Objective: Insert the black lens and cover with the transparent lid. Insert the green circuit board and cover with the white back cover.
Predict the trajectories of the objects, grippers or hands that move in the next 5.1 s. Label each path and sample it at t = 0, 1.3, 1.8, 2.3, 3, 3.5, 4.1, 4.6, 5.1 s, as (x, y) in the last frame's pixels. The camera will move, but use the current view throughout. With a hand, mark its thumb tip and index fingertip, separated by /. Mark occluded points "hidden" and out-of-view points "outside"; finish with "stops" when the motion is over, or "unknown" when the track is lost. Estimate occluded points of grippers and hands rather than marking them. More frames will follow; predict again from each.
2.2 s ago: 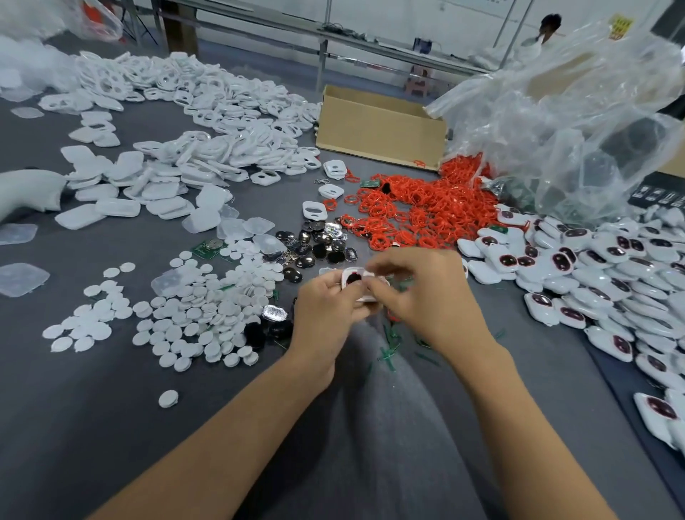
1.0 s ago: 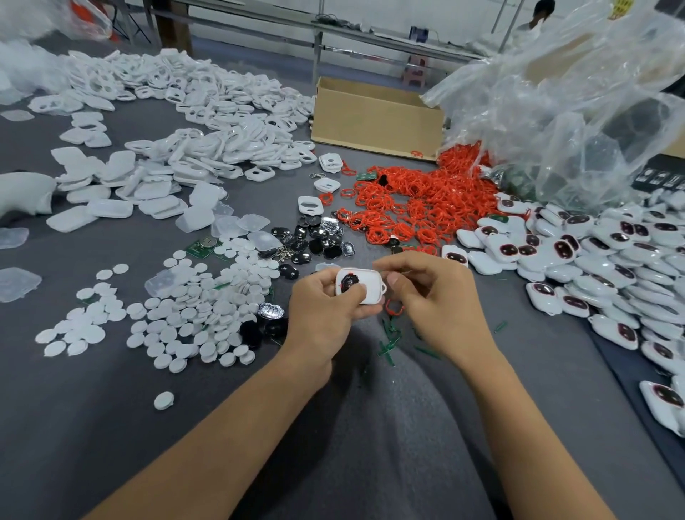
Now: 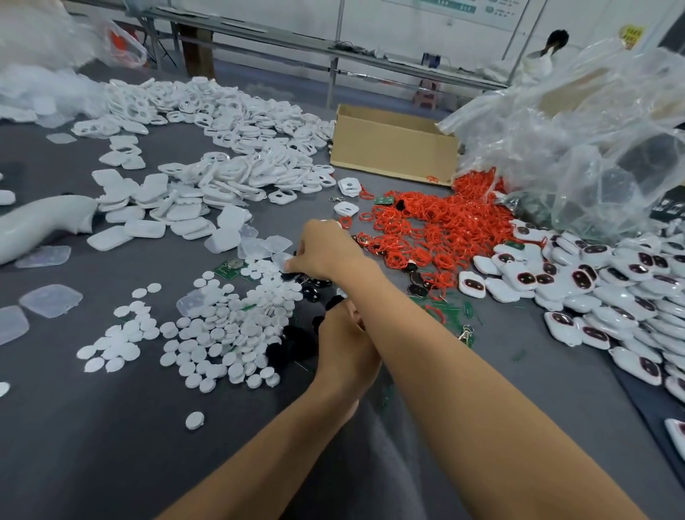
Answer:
white front shell with black lens: hidden (381, 312) (393, 312) (390, 312) (390, 312) (389, 312) (382, 308) (370, 303) (374, 304)
transparent lid: (283, 261) (419, 290) (395, 312) (392, 312) (391, 312) (391, 313) (384, 309) (371, 303) (375, 304)
left hand: (379, 320)/(386, 327) (382, 317)/(384, 300) (410, 335)/(401, 297) (408, 334)/(398, 297) (409, 333)/(400, 297) (408, 333)/(399, 299) (383, 314)/(387, 295) (371, 310)/(371, 292) (378, 312)/(374, 293)
right hand: (285, 268)/(310, 264) (420, 289)/(408, 277) (402, 307)/(403, 283) (395, 309)/(394, 285) (394, 309)/(396, 280) (391, 310)/(393, 275) (399, 299)/(390, 282) (481, 314)/(447, 300) (441, 359)/(443, 342)

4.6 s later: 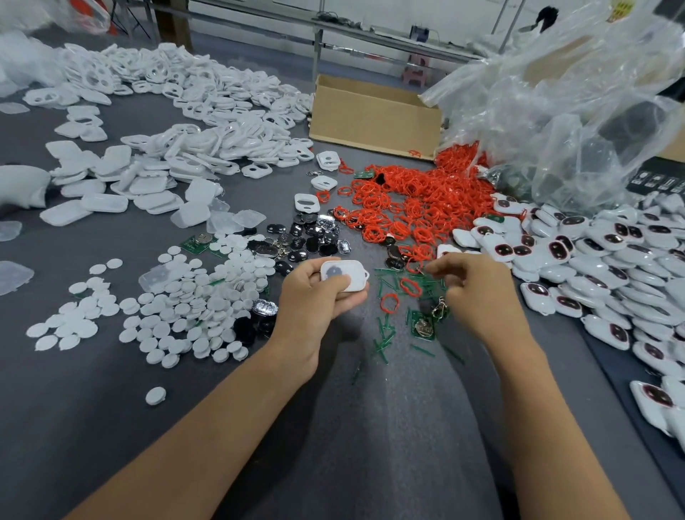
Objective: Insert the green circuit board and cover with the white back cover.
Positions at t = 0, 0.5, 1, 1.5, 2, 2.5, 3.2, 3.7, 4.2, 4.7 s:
white front shell with black lens: (344, 276) (347, 277) (348, 276) (349, 277) (350, 276) (348, 275) (353, 278) (364, 284) stops
green circuit board: (424, 326) (423, 326) (394, 317) (386, 318) (384, 320) (386, 317) (397, 250) (364, 282) stops
left hand: (345, 282)/(345, 265) (351, 284)/(348, 265) (351, 285)/(350, 265) (354, 286)/(351, 265) (354, 293)/(352, 266) (356, 298)/(350, 266) (360, 302)/(359, 269) (376, 311)/(371, 270) (367, 294)/(371, 271) (364, 281)/(371, 272)
right hand: (457, 285)/(423, 271) (416, 330)/(418, 313) (405, 310)/(385, 300) (394, 324)/(402, 319) (387, 331)/(395, 322) (397, 323)/(399, 319) (391, 268)/(388, 260) (377, 290)/(370, 279) stops

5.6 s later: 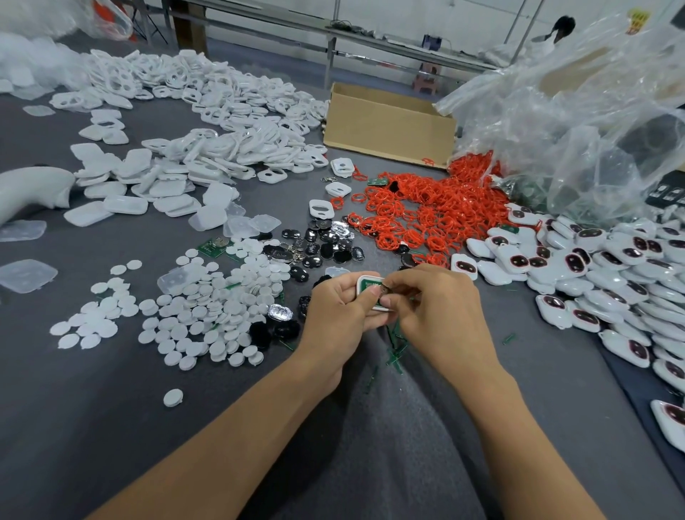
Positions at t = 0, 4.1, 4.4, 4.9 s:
white back cover: (209, 218) (281, 192) (397, 244) (378, 285)
left hand: (379, 288)/(386, 278) (366, 289)/(378, 278) (370, 283)/(382, 280) (351, 264)/(379, 276)
right hand: (390, 299)/(380, 287) (276, 202)/(281, 185) (397, 263)/(392, 227) (378, 302)/(371, 255)

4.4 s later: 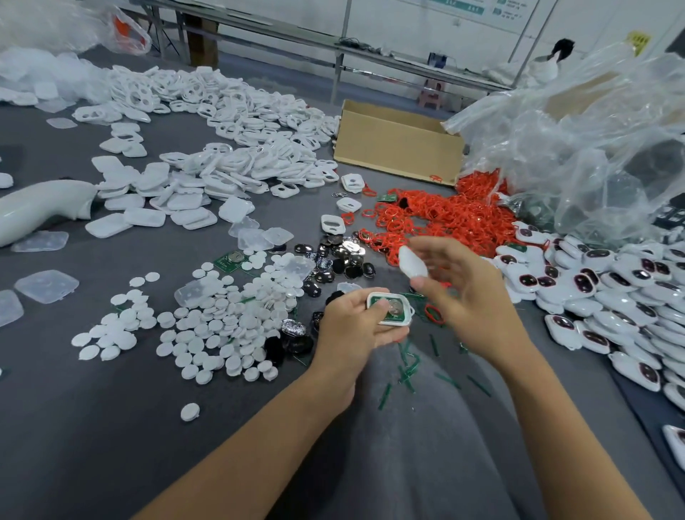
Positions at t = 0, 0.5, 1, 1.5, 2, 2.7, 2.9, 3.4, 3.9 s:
white front shell with black lens: (390, 309) (389, 312) (391, 316) (394, 315) (394, 315) (397, 295) (383, 292) (401, 301) (403, 301)
white back cover: (412, 264) (390, 303) (392, 311) (395, 310) (395, 310) (398, 291) hidden hidden hidden
left hand: (383, 301)/(395, 297) (364, 282)/(393, 294) (379, 298)/(397, 295) (385, 301)/(400, 296) (385, 302)/(402, 296) (392, 286)/(393, 278) (383, 290)/(385, 266) (393, 301)/(408, 276) (395, 303)/(409, 277)
right hand: (410, 282)/(406, 246) (391, 320)/(385, 273) (393, 327)/(389, 294) (391, 327)/(387, 301) (386, 325)/(374, 304) (408, 296)/(395, 282) (390, 305)/(385, 289) (396, 317)/(386, 302) (399, 315)/(385, 306)

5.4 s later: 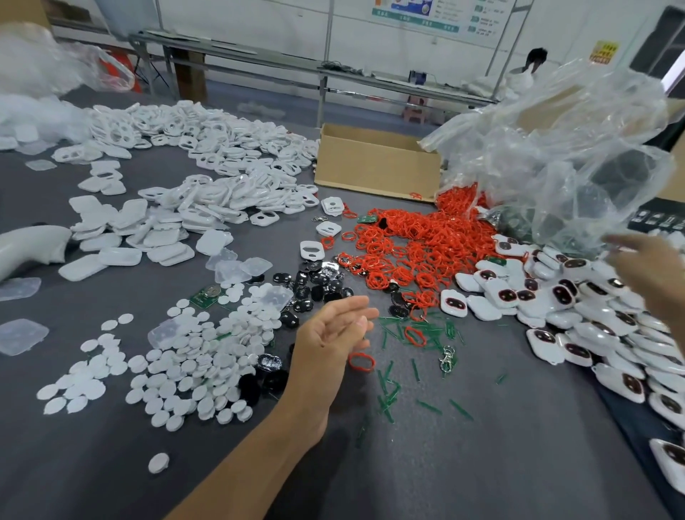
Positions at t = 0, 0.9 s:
right hand: (603, 256)/(601, 234) (582, 288)/(590, 258)

